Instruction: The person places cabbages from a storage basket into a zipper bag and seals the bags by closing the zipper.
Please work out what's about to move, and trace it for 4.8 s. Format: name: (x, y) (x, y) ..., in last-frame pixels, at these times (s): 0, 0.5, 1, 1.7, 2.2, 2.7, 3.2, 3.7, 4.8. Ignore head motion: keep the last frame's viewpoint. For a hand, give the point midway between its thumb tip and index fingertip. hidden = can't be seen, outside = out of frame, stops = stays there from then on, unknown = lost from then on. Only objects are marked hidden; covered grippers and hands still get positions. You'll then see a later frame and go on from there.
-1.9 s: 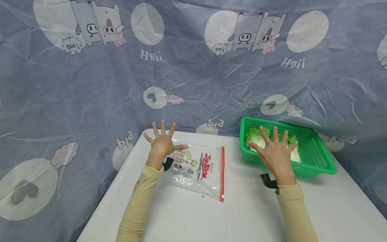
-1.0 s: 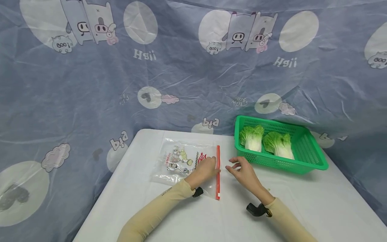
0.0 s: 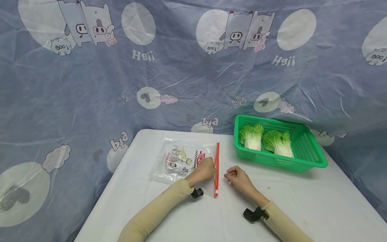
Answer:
clear printed zipper bag with red seal: (186, 163) (180, 158) (177, 153) stops
green and white cabbage: (252, 137) (252, 137) (252, 137) (252, 137) (252, 137) (252, 137) (251, 137) (250, 137) (263, 122)
left hand: (218, 170) (210, 157) (203, 143) (205, 146) (208, 149) stops
right hand: (231, 174) (218, 160) (214, 154) (216, 158) (235, 145) (256, 137) (258, 140) (256, 142) (269, 129)

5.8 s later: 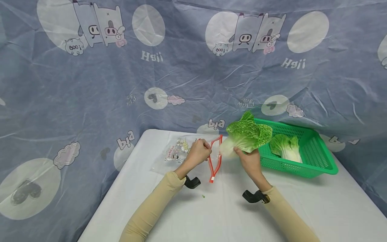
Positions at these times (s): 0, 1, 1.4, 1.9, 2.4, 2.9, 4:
clear printed zipper bag with red seal: (184, 155) (187, 157) (187, 158) (186, 159) (188, 159) (189, 160) (203, 164)
green and white cabbage: (243, 137) (222, 157) (221, 161) (222, 161) (218, 164) stops
left hand: (214, 150) (216, 149) (217, 148) (215, 147) (218, 149) (221, 150) (227, 156)
right hand: (245, 143) (226, 162) (224, 163) (225, 166) (221, 166) (220, 166) (226, 168)

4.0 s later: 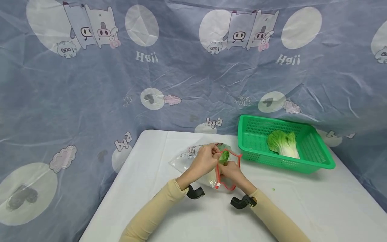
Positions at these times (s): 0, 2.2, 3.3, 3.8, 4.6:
clear printed zipper bag with red seal: (200, 163) (209, 160) (212, 133) (212, 132) (194, 144)
green and white cabbage: (216, 163) (217, 160) (212, 140) (211, 141) (190, 149)
left hand: (224, 155) (207, 174) (199, 124) (197, 117) (190, 136)
right hand: (224, 167) (248, 146) (244, 120) (243, 116) (225, 126)

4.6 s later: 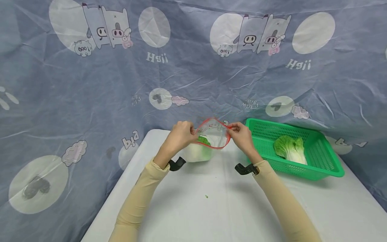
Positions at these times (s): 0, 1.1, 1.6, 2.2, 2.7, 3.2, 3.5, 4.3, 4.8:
clear printed zipper bag with red seal: (201, 145) (206, 158) (207, 160) (207, 159) (207, 159) (207, 159) (207, 158) (204, 157) (203, 160)
green and white cabbage: (291, 149) (291, 149) (291, 149) (291, 147) (293, 142) (294, 132) (291, 128) (239, 155) (232, 160)
left hand: (198, 137) (232, 152) (235, 157) (236, 158) (236, 157) (236, 155) (234, 154) (232, 148) (232, 150)
right hand: (232, 128) (257, 139) (293, 144) (301, 152) (301, 152) (305, 136) (298, 133) (244, 157) (234, 164)

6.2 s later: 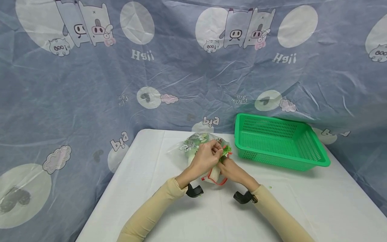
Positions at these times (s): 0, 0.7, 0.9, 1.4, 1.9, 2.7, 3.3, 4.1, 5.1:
clear printed zipper bag with red seal: (199, 158) (201, 159) (201, 160) (211, 154) (218, 146) (209, 146) (192, 149) (196, 154) (201, 148)
green and white cabbage: (194, 149) (190, 151) (193, 152) (200, 155) (207, 158) (199, 157) (179, 158) (186, 162) (192, 159)
green and white cabbage: (218, 163) (214, 162) (214, 161) (217, 152) (222, 142) (211, 142) (197, 146) (205, 155) (208, 147)
left hand: (226, 151) (220, 144) (219, 144) (212, 159) (204, 149) (183, 118) (187, 118) (208, 132) (184, 117)
right hand: (218, 156) (237, 151) (237, 148) (239, 137) (249, 130) (250, 128) (237, 130) (210, 134) (231, 140)

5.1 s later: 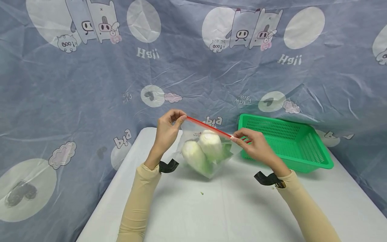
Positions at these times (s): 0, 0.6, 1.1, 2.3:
clear printed zipper bag with red seal: (206, 148) (204, 145) (199, 133) (196, 159)
green and white cabbage: (197, 158) (195, 154) (191, 143) (186, 155)
green and white cabbage: (213, 147) (210, 142) (203, 129) (204, 156)
left hand: (190, 116) (182, 113) (174, 109) (213, 195)
right hand: (236, 140) (250, 141) (239, 125) (225, 156)

